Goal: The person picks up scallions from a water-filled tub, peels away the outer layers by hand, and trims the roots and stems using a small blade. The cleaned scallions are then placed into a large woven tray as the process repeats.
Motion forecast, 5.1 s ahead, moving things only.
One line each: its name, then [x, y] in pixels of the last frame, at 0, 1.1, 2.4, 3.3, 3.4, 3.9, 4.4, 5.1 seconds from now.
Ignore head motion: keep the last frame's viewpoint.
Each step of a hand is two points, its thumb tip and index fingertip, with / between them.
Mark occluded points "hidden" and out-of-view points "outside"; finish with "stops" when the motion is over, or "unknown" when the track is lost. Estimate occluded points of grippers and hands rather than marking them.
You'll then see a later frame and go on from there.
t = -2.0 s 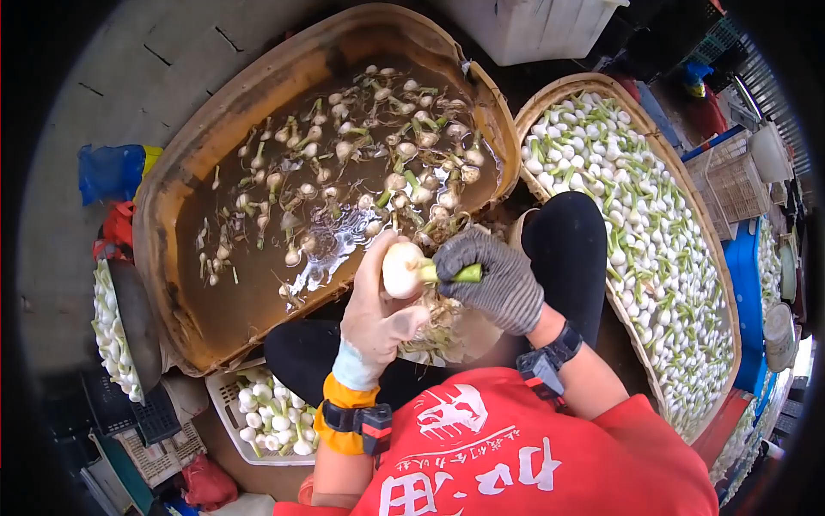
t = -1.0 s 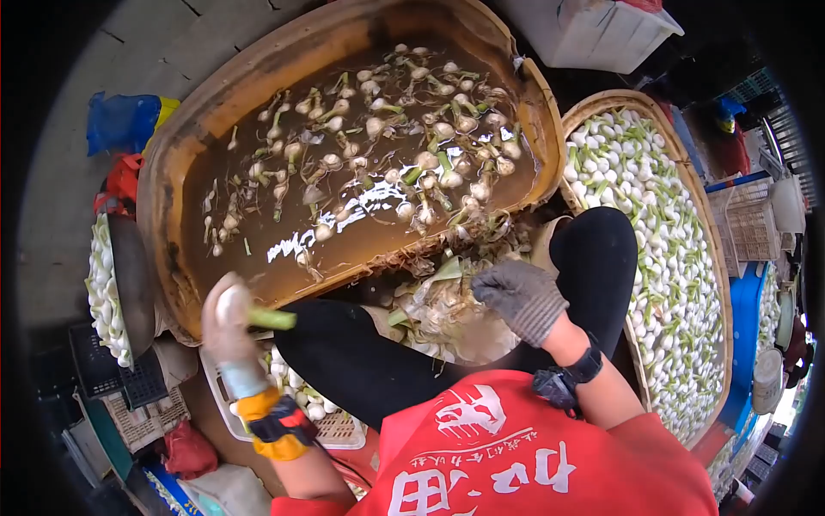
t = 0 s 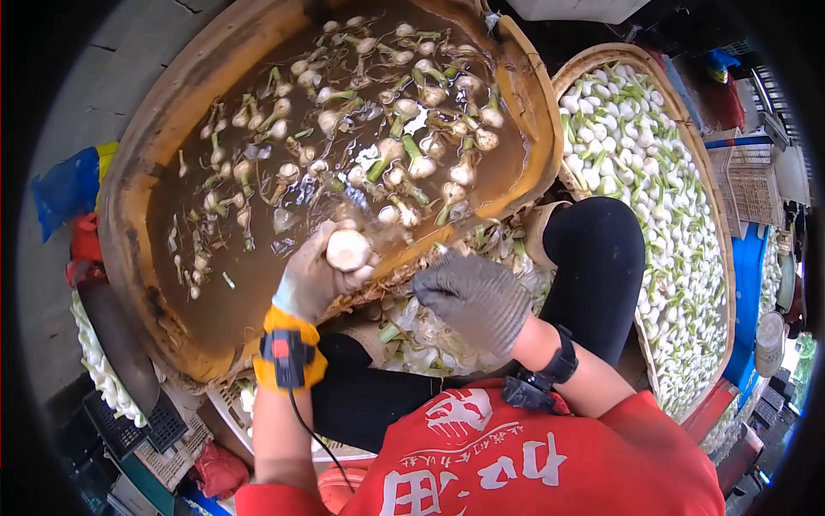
white scallion bulb with green stem: [348, 250] [427, 440] [458, 433] hidden hidden hidden hidden hidden
small scallion bulb with brownish skin: hidden hidden hidden hidden [362, 237] [395, 325] [408, 354] [447, 416]
left hand: [321, 224]/[354, 224] [405, 432]/[426, 364] [425, 407]/[451, 387] [326, 214]/[340, 229] [348, 209]/[365, 234] [350, 298]/[405, 290] [353, 349]/[409, 309] [441, 416]/[462, 391]
right hand: [428, 302]/[423, 287] [504, 316]/[507, 306] [435, 406]/[459, 372] [440, 342]/[443, 315] [446, 334]/[454, 314] [438, 324]/[433, 310] [442, 362]/[446, 355] [471, 365]/[459, 334]

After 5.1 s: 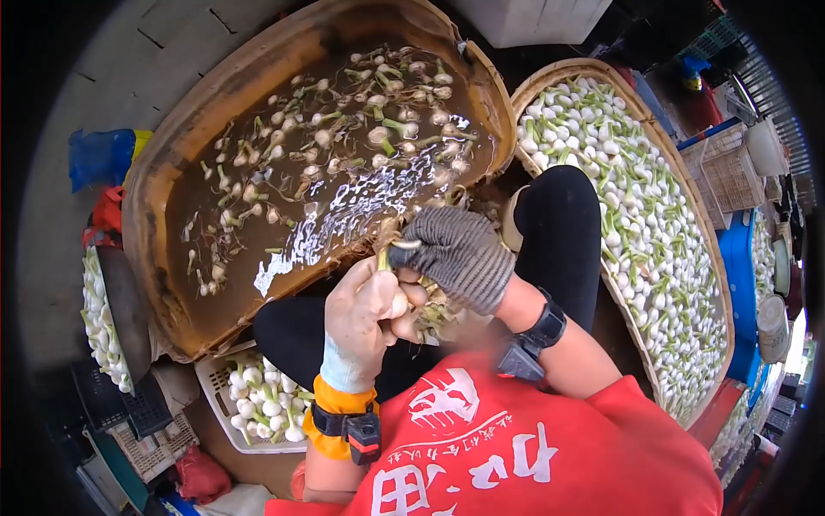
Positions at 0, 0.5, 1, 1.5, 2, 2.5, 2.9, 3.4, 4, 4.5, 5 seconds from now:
small scallion bulb with brownish skin: [391, 295] [421, 298] [424, 273] [582, 124] hidden hidden hidden hidden hidden hidden hidden
white scallion bulb with green stem: hidden hidden hidden hidden hidden [392, 178] [397, 213] [409, 260] [408, 266] hidden hidden
white scallion bulb with green stem: hidden hidden hidden hidden hidden hidden [401, 184] [401, 184] [401, 184] [401, 184] [410, 201]
left hand: [377, 267]/[405, 274] [398, 269]/[416, 261] [406, 245]/[414, 236] [380, 219]/[382, 212] [408, 175]/[403, 168] [365, 159]/[392, 161] [381, 205]/[407, 202] [420, 251]/[436, 251] [351, 242]/[371, 236] [374, 184]/[385, 180] [408, 199]/[413, 201]
right hand: [410, 246]/[400, 221] [401, 272]/[423, 252] [423, 260]/[428, 230] [563, 128]/[570, 119] [444, 230]/[422, 214] [428, 183]/[421, 169] [417, 227]/[423, 224] [472, 160]/[475, 161] [439, 269]/[457, 251] [441, 231]/[451, 217] [443, 219]/[445, 213]

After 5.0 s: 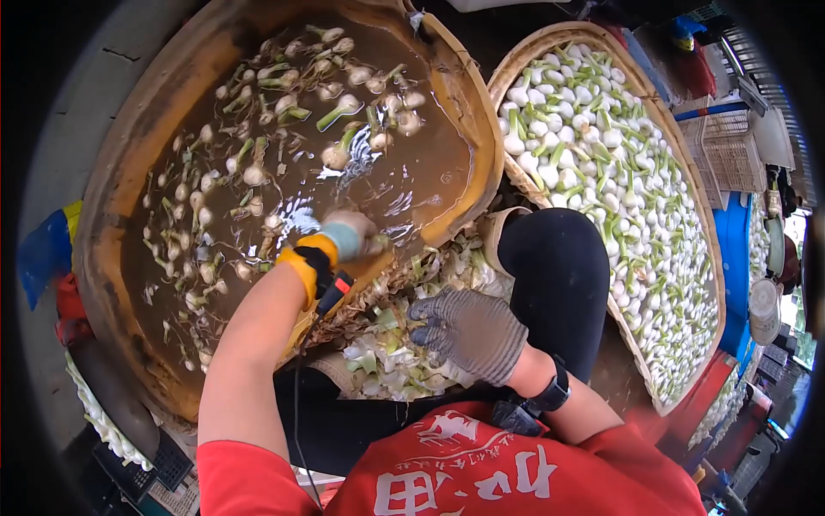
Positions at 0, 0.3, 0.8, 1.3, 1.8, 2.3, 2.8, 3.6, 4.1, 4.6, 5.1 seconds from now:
white scallion bulb with green stem: [371, 240] [324, 296] [368, 395] [368, 458] [392, 442] [427, 374] hidden hidden hidden hidden hidden
large white scallion bulb with green stem: hidden hidden hidden [277, 226] [277, 226] [277, 226] [277, 226] [330, 362] [346, 417] [386, 451] [407, 457]
left hand: [369, 242]/[374, 239] [301, 260]/[341, 256] [321, 376]/[364, 365] [389, 485]/[376, 408] [370, 432]/[385, 412] [294, 385]/[310, 364] [268, 226]/[272, 226] [280, 362]/[325, 341] [300, 425]/[345, 393] [333, 459]/[397, 429] [377, 465]/[413, 456]
right hand: [414, 338]/[415, 314] [402, 335]/[399, 315] [398, 405]/[390, 392] [502, 294]/[502, 287] [370, 436]/[393, 405] [450, 411]/[457, 413] [383, 340]/[387, 308] [363, 381]/[342, 360] [374, 421]/[377, 413] [383, 453]/[385, 421] [380, 445]/[390, 421]

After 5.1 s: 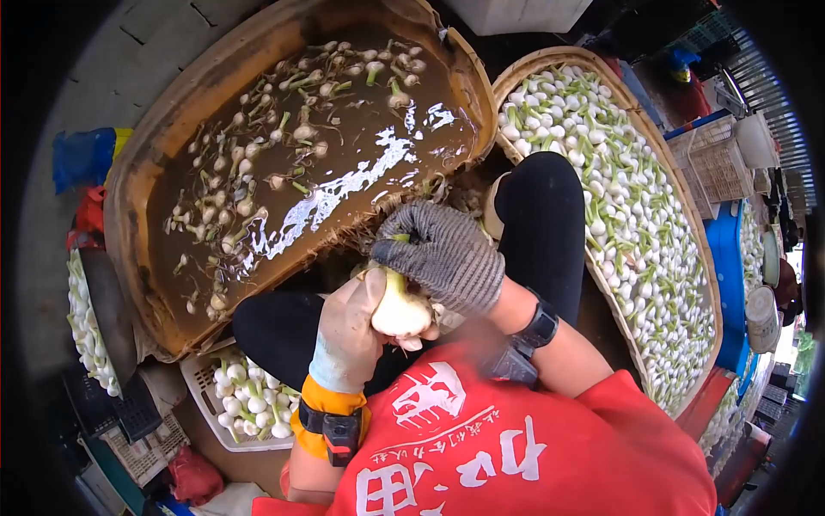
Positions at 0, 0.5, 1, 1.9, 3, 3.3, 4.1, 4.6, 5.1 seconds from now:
large white scallion bulb with green stem: [400, 307] [393, 299] [421, 263] [350, 269] [304, 302] [306, 278] [190, 335] hidden hidden
large white scallion bulb with long stem: hidden hidden hidden hidden hidden hidden [252, 235] [252, 235] [289, 206]
left hand: [373, 271]/[407, 290] [364, 263]/[402, 266] [327, 248]/[343, 241] [309, 275]/[350, 224] [250, 293]/[260, 200] [228, 256]/[262, 180] [168, 319]/[169, 287] [236, 234]/[236, 222] [280, 174]/[304, 180]
right hand: [381, 251]/[392, 243] [387, 249]/[396, 230] [433, 218]/[418, 219] [383, 286]/[388, 267] [416, 163]/[419, 150] [330, 294]/[343, 260] [404, 261]/[408, 241] [394, 266]/[406, 258] [364, 229]/[365, 224]

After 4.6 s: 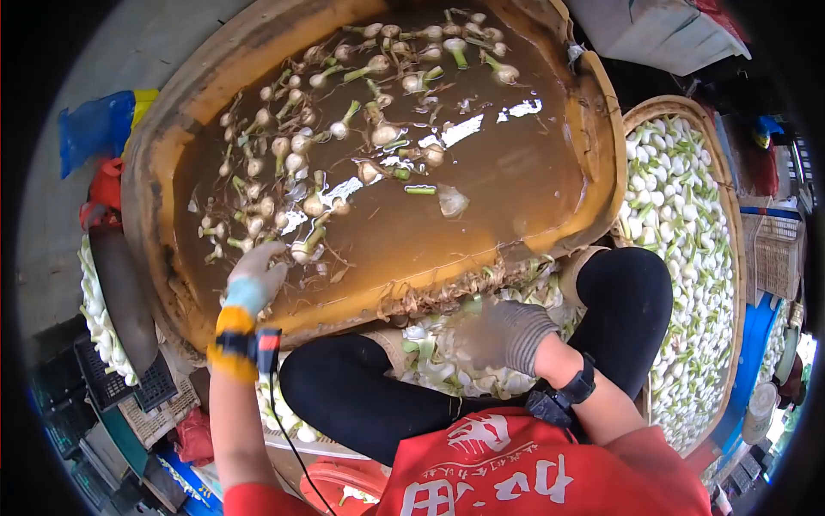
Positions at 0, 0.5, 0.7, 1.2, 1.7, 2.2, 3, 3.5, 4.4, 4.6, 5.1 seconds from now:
large white scallion bulb with long stem: [303, 250] [365, 276] [402, 341] [452, 430] [471, 480] [481, 460] [498, 460] [583, 419] [472, 463] [477, 495] [458, 467]
left hand: [284, 267]/[283, 246] [356, 227]/[387, 237] [384, 302]/[429, 302] [420, 383]/[460, 398] [417, 478]/[500, 422] [492, 465]/[497, 430] [483, 445]/[474, 423] [460, 451]/[449, 411] [485, 505]/[457, 416] outside/[464, 435] [448, 501]/[444, 425]
right hand: [477, 353]/[489, 341] [467, 341]/[466, 327] [476, 362]/[472, 338] [480, 441]/[474, 425] [559, 341]/[565, 331] [501, 432]/[509, 405] [503, 446]/[514, 402] [612, 399]/[614, 376] [506, 464]/[510, 449] [522, 456]/[535, 447] [495, 473]/[500, 456]

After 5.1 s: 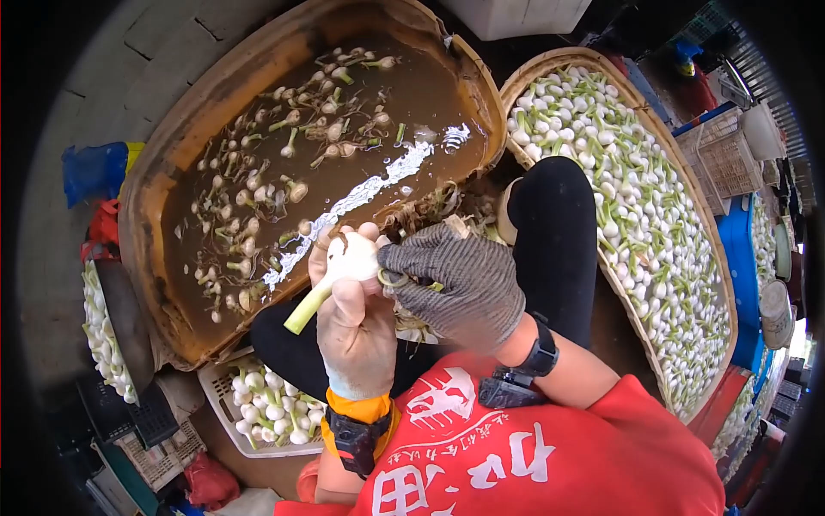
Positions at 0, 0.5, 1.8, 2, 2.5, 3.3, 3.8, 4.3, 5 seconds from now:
large white scallion bulb with long stem: [348, 263] [310, 310] hidden hidden hidden hidden hidden hidden hidden
large round scallion bulb with thick stem: hidden hidden [268, 266] [272, 234] [346, 273] [395, 325] [414, 327] [411, 248] hidden
left hand: [336, 285]/[335, 233] [261, 289]/[293, 235] [262, 245]/[278, 247] [256, 209]/[289, 207] [299, 239]/[372, 241] [369, 296]/[391, 290] [331, 293]/[352, 287] [387, 284]/[360, 235] [196, 325]/[206, 321]
right hand: [396, 287]/[391, 262] [443, 186]/[445, 174] [391, 277]/[389, 264] [367, 259]/[360, 248] [364, 276]/[368, 263] [407, 260]/[409, 252] [408, 301]/[390, 289] [434, 231]/[426, 214] [396, 277]/[407, 270]

